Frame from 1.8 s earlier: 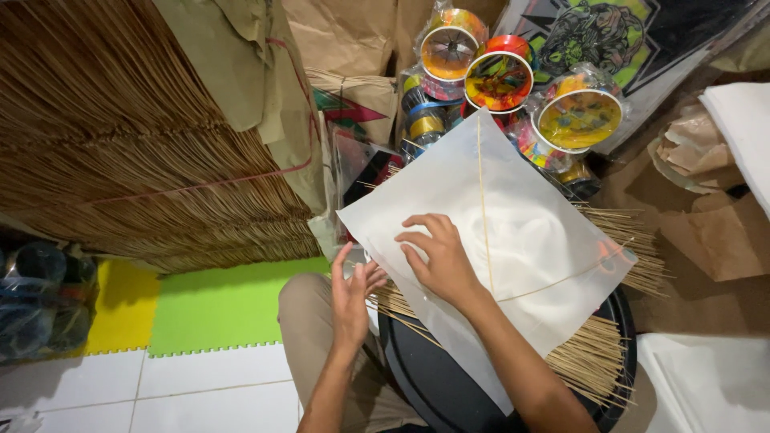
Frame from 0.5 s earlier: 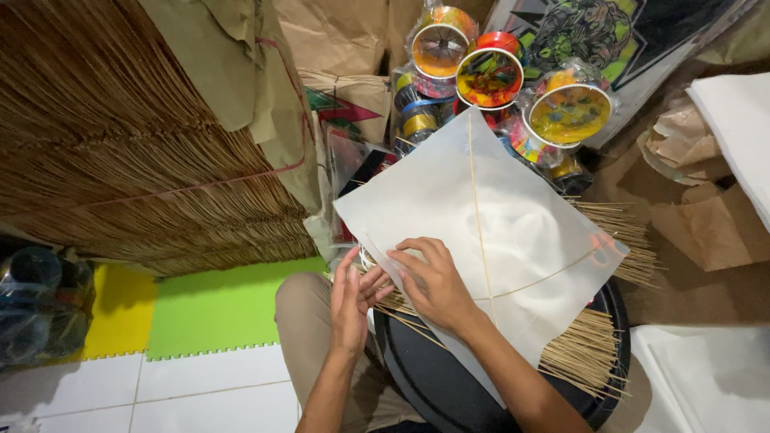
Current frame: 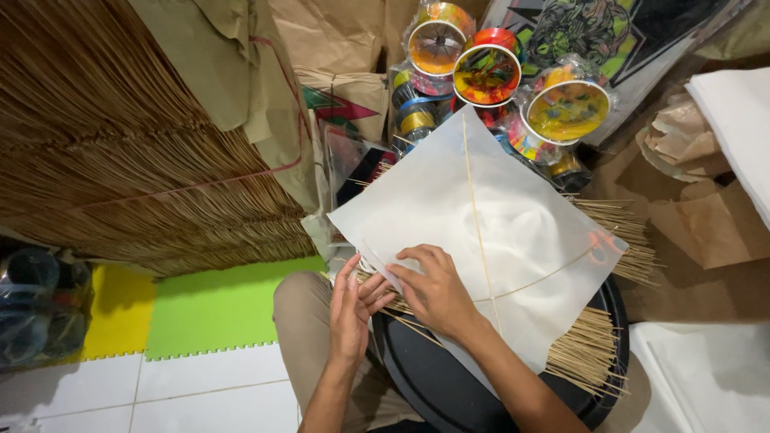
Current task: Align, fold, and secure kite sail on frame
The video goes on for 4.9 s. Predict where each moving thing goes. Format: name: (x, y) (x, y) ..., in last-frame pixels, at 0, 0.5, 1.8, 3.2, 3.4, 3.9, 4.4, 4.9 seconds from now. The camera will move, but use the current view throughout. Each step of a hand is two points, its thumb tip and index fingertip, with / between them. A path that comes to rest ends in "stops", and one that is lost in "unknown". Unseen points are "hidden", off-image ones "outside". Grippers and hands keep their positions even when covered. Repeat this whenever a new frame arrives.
left hand: (353, 278)/(361, 255) (380, 289)/(361, 263) (376, 282)/(356, 257) (379, 275)/(363, 256) (378, 271)/(362, 252) stops
right hand: (403, 279)/(389, 269) (468, 266)/(459, 253) (615, 318)/(599, 291) (410, 295)/(392, 283) (409, 298)/(397, 290) (413, 309)/(402, 293) stops

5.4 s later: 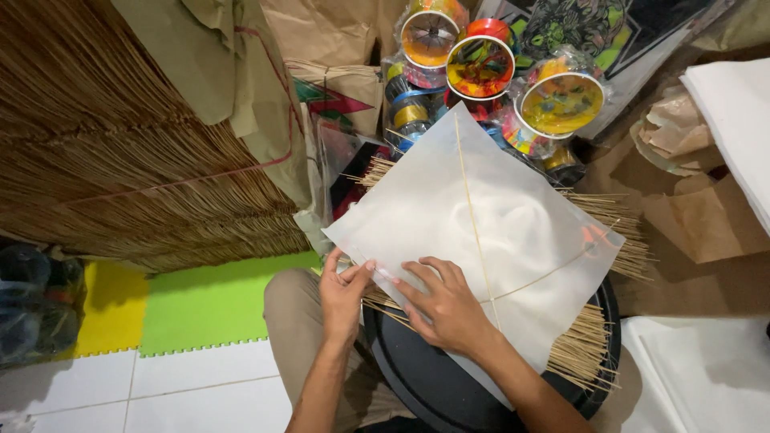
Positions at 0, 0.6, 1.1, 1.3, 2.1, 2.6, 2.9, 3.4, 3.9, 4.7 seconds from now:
left hand: (372, 263)/(348, 242) (339, 261)/(363, 249) (339, 264)/(349, 244) (337, 264)/(347, 243) (331, 265)/(350, 243) (334, 264)/(346, 242) (333, 257)/(347, 239) stops
right hand: (407, 306)/(391, 282) (398, 294)/(381, 272) (381, 280)/(369, 256) (369, 271)/(358, 242) (366, 267)/(356, 247) (365, 263)/(354, 242) (363, 262)/(352, 245) (361, 263)/(352, 246) (360, 257)/(352, 244) (359, 243)/(357, 240)

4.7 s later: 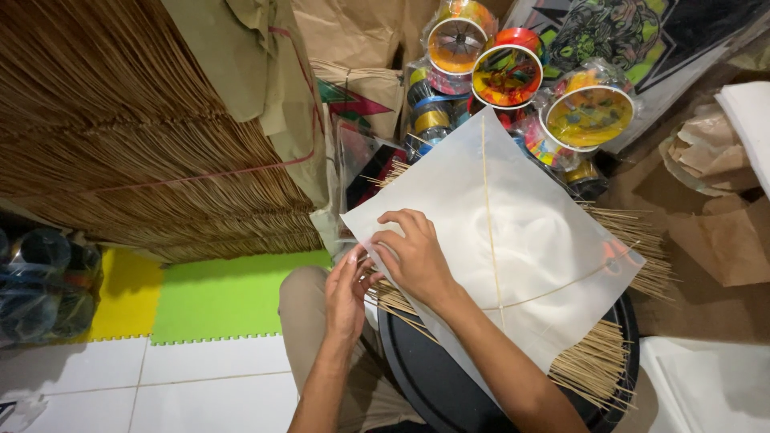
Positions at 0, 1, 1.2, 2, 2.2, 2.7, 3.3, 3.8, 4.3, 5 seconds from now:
white translucent kite with bamboo frame: (492, 249) (491, 248) (492, 247) (491, 249) (491, 248) (492, 246) (482, 242) (478, 239) (481, 239) (487, 239)
left hand: (353, 257)/(364, 241) (355, 256)/(364, 240) (360, 256)/(364, 240) (367, 249)/(363, 234) (368, 249)/(366, 234) (363, 258)/(371, 251) (368, 272)/(360, 246) (355, 261)/(347, 237) (358, 261)/(353, 236) (373, 280)/(381, 262)
right hand: (377, 246)/(375, 243) (381, 261)/(371, 248) (383, 253)/(372, 245) (385, 252)/(372, 247) (387, 252)/(372, 247) (396, 252)/(383, 241) (478, 262)/(470, 252) (639, 336)/(618, 311) (616, 334)/(589, 302) (535, 311)/(523, 292)

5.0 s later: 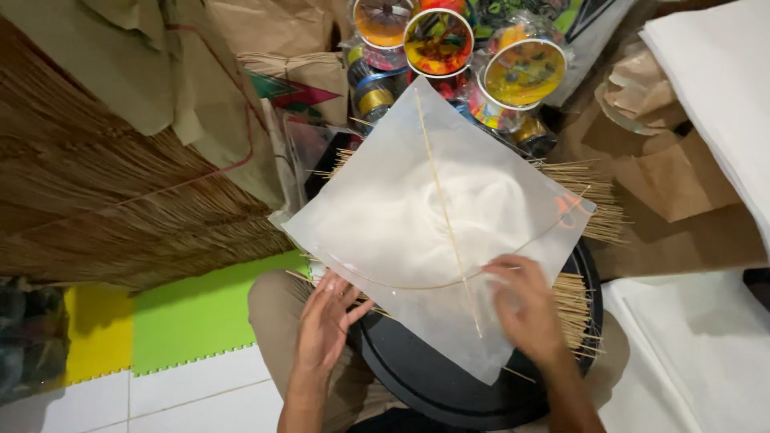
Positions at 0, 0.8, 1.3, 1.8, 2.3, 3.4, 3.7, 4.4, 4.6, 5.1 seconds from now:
left hand: (333, 285)/(341, 264) (337, 290)/(361, 272) (359, 284)/(369, 269) (356, 279)/(370, 274) (355, 278)/(369, 275) (353, 273)/(363, 271) (357, 278)/(365, 266) (365, 276)/(371, 274) stops
right hand: (498, 288)/(484, 272) (392, 293)/(367, 280) (401, 298)/(373, 285) (391, 301)/(364, 283) (404, 304)/(375, 286) (408, 309)/(380, 289) (411, 305)/(385, 283) (406, 311)/(383, 293) (414, 314)/(390, 297) (424, 309)/(407, 289)

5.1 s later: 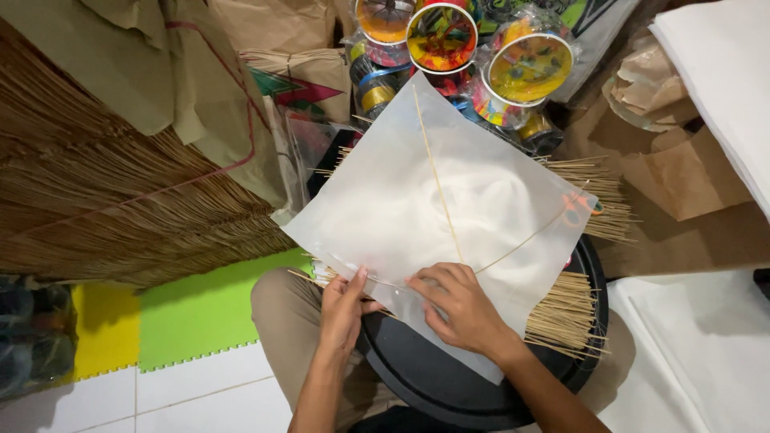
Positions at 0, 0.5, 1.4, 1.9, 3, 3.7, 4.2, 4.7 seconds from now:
white translucent kite with bamboo frame: (445, 220) (442, 220) (442, 221) (443, 221) (435, 218) (428, 209) stops
left hand: (364, 269)/(369, 267) (373, 286)/(389, 284) (389, 292)/(404, 294) (390, 283)/(399, 281) (395, 286)/(396, 274) (387, 274)/(391, 274) (389, 277)/(393, 284) (388, 277)/(389, 296)
right hand: (424, 303)/(407, 283) (419, 298)/(404, 284) (408, 313)/(402, 300) (410, 315)/(407, 303) (535, 262)/(528, 254) (555, 273)/(559, 263) (550, 270)/(549, 260) (405, 319)/(400, 288)

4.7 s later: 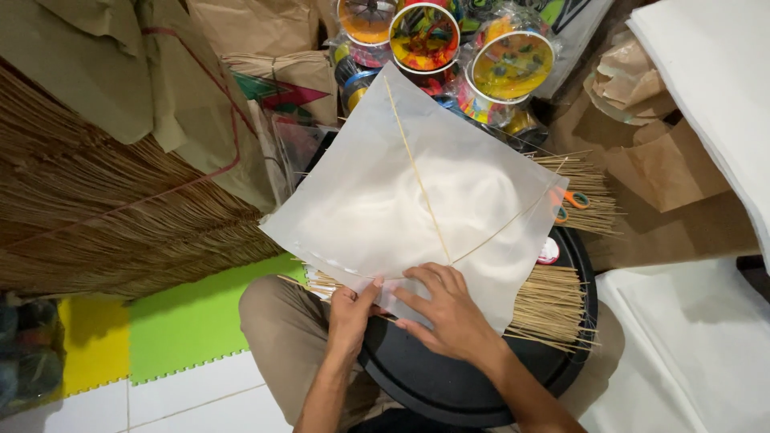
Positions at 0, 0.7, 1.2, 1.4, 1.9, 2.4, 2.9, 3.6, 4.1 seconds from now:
left hand: (380, 278)/(381, 297) (383, 279)/(389, 284) (380, 280)/(388, 281) (381, 278)/(386, 286) (379, 279)/(384, 273) (366, 276)/(382, 283) (367, 276)/(381, 282) (366, 274)/(377, 282) (355, 274)/(358, 276)
right hand: (397, 320)/(392, 289) (400, 312)/(392, 287) (415, 313)/(411, 294) (399, 313)/(392, 288) (426, 314)/(420, 295) (404, 312)/(398, 283) (384, 311)/(381, 287) (389, 314)/(386, 291) (431, 281)/(428, 268)

